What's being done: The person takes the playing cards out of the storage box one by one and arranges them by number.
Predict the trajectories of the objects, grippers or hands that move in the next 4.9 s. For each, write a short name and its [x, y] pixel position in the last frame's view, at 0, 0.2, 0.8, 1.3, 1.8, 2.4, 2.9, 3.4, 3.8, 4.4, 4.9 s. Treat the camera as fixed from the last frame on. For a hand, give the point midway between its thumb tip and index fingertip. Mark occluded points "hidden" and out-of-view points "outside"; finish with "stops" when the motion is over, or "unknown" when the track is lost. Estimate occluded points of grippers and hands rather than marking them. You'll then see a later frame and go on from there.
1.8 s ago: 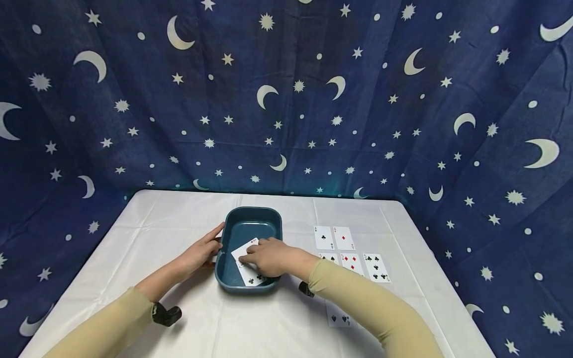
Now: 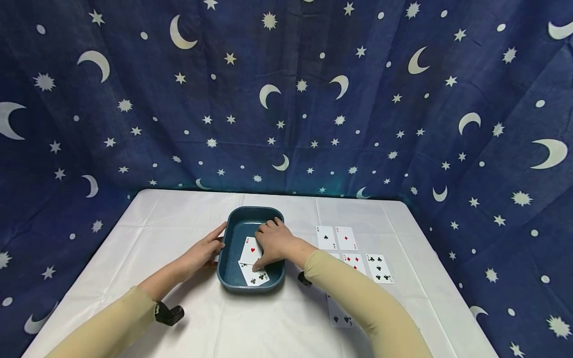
ace of hearts playing card: [252, 251] [252, 251] [253, 248] [252, 249] [253, 238] [289, 228] [338, 225] [360, 228] [367, 231] [369, 236] [369, 238]
right hand: [255, 253] [256, 254] [257, 254] [258, 255] [256, 241] [293, 228] [342, 226] [366, 228] [371, 232] [375, 238] [375, 242]

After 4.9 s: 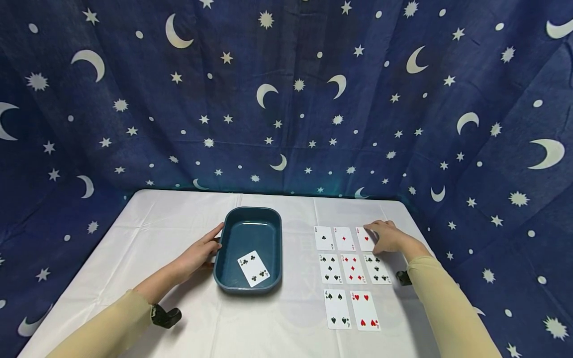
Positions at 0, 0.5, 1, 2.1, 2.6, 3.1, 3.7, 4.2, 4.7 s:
right hand: [372, 242] [373, 241] [368, 230] [288, 234] [260, 253] [256, 264] [256, 269] stops

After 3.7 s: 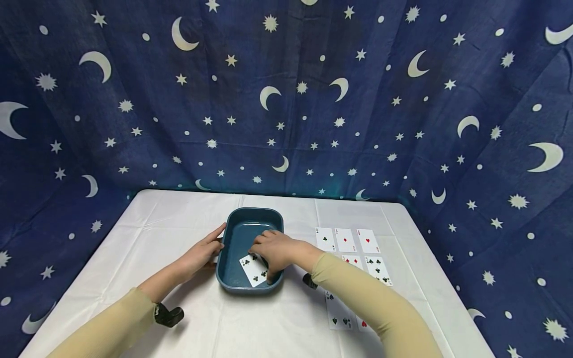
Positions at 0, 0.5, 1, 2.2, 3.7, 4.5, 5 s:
four of clubs playing card: [255, 270] [255, 269] [257, 270] [256, 265] [354, 261] [391, 297] [395, 309]
right hand: [258, 269] [259, 271] [261, 271] [259, 264] [359, 263] [397, 297] [400, 310]

